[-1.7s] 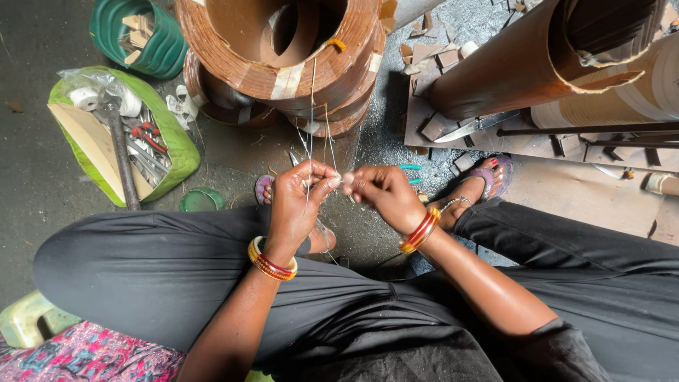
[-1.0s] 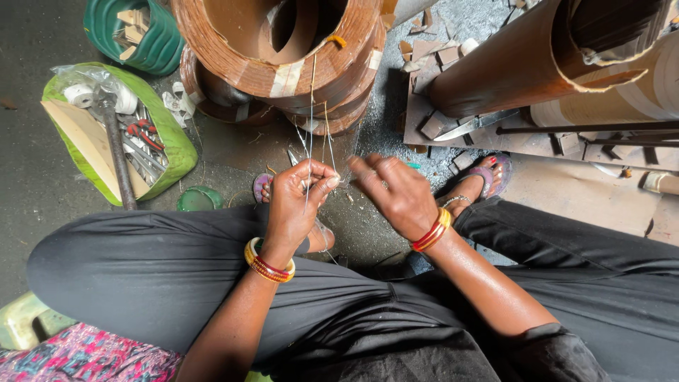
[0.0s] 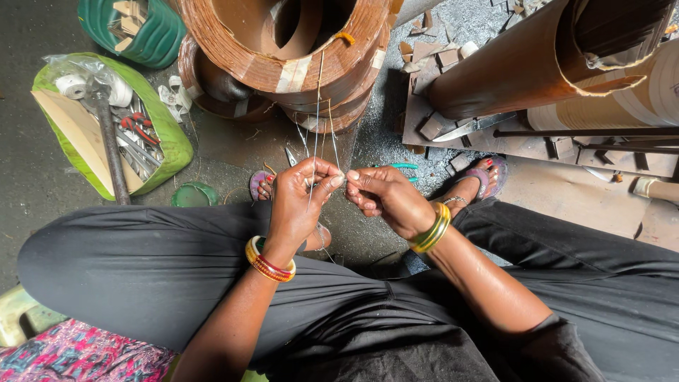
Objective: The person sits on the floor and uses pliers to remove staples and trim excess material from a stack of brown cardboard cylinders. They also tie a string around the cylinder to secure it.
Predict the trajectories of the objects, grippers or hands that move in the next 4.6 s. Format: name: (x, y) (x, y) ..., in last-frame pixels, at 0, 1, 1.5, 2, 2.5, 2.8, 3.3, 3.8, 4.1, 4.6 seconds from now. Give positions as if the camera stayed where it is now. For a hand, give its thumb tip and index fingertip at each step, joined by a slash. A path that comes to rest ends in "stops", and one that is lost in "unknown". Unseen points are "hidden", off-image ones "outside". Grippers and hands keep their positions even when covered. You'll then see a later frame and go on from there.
right hand: (348, 193)/(349, 187) (350, 181)/(353, 184) (351, 181)/(353, 174) (351, 189)/(355, 177) (354, 185)/(356, 170) (348, 179)/(353, 182) (344, 187)/(352, 183) (344, 195)/(348, 184) (343, 179)/(345, 193) (342, 188)/(349, 183)

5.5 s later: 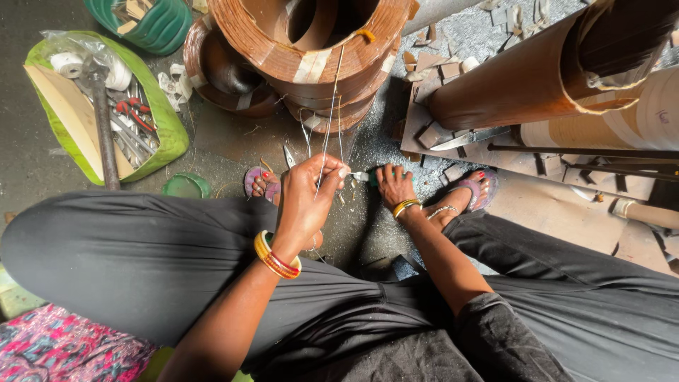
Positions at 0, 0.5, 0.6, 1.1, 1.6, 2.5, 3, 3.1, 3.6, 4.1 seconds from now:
teal-handled cutting pliers: (371, 177) (375, 209) (369, 212) (364, 206) (365, 205) (371, 174) (347, 156) (348, 159) (347, 161) (348, 174)
thin silvery string strands: (342, 157) (347, 150) (350, 150) (348, 151) (348, 150) (327, 164) (318, 179) (319, 179) (328, 203) (318, 223)
left hand: (344, 172)/(344, 171) (359, 168)/(355, 172) (357, 172)/(354, 177) (358, 170)/(355, 174) (358, 170)/(355, 174) (328, 185)/(334, 185) (307, 200)/(319, 200) (310, 206)/(323, 204) (314, 245)/(328, 244) (301, 279)/(312, 277)
right hand: (384, 179)/(375, 156) (371, 231)/(362, 219) (366, 235)/(356, 218) (351, 224)/(349, 212) (351, 213)/(348, 216) (346, 188)/(352, 176) (334, 178)/(328, 154) (327, 183)/(327, 151) (343, 181)/(330, 152) (337, 184)/(329, 185)

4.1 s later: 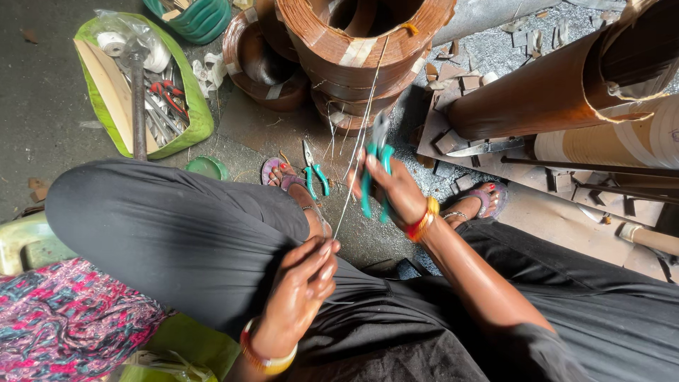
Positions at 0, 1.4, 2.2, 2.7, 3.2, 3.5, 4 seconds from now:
teal-handled cutting pliers: (378, 157) (383, 256) (413, 201) (408, 192) outside (304, 10) outside
brown cylinder with white tape bands: (363, 27) (363, 27) (363, 27) (363, 27) (363, 27) outside outside
thin silvery string strands: (348, 196) (354, 172) stops
left hand: (325, 250)/(335, 250) (253, 239)/(263, 239) (273, 79)/(265, 74) outside outside outside outside
right hand: (368, 163)/(358, 166) (390, 268)/(386, 257) (416, 210)/(412, 193) (413, 196)/(413, 186) (341, 38)/outside (298, 45)/outside outside

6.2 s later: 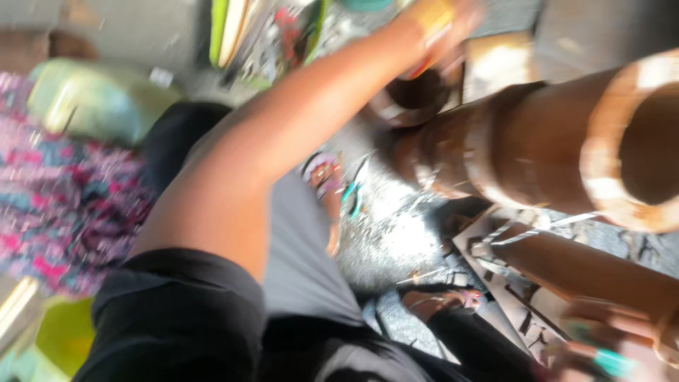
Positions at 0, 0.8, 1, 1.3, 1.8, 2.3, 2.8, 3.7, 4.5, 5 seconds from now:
teal-handled cutting pliers: hidden (440, 269) (432, 273) (445, 268) (444, 279) (434, 274) (429, 274) (420, 280) (413, 288) (410, 304)
glossy orange-brown cylinder: (412, 95) (429, 50) (538, 2) outside outside outside outside (674, 38) (674, 38) (625, 56)
left hand: (463, 83)/(466, 64) outside outside outside outside outside outside outside outside outside

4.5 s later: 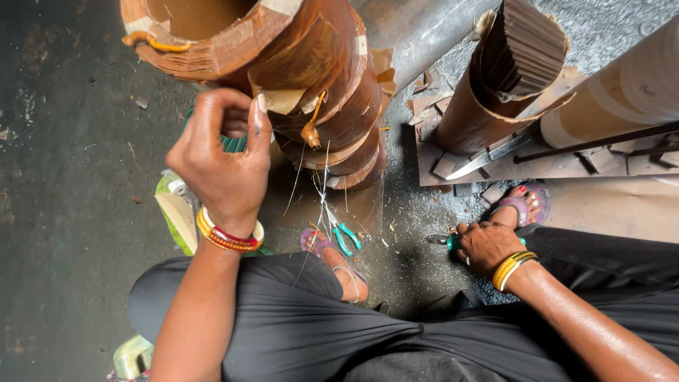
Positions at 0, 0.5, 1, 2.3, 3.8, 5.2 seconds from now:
teal-handled cutting pliers: (452, 243) (462, 258) (476, 252) (247, 40) outside outside
glossy orange-brown cylinder: (244, 37) (236, 56) (247, 62) outside (311, 14) (313, 29)
left hand: (262, 97)/(244, 108) (247, 102)/(193, 39) (234, 97)/(210, 56) (261, 96)/(230, 75) (268, 36)/outside (245, 66)/outside
right hand: (460, 250)/(464, 245) (475, 257)/(481, 262) (488, 255)/(494, 252) (272, 85)/(248, 12) outside (329, 31)/(345, 17)

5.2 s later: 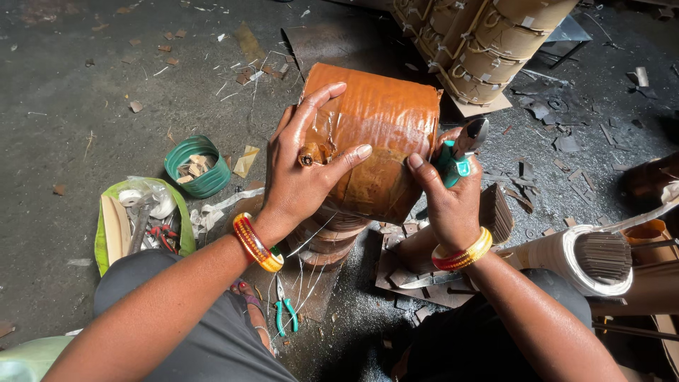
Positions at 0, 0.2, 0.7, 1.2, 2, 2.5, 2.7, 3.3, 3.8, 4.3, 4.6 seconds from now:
teal-handled cutting pliers: (457, 158) (456, 159) (458, 158) (461, 156) (466, 149) (468, 144) stops
glossy orange-brown cylinder: (369, 143) (369, 142) (370, 143) (374, 142) (376, 141) (379, 138) (380, 138) stops
right hand: (415, 158)/(425, 156) (417, 158)/(425, 157) (419, 157)/(432, 153) (421, 154)/(430, 153) (426, 150)/(439, 145) (430, 146)/(445, 141) (430, 147)/(446, 140) (430, 143)/(445, 136) stops

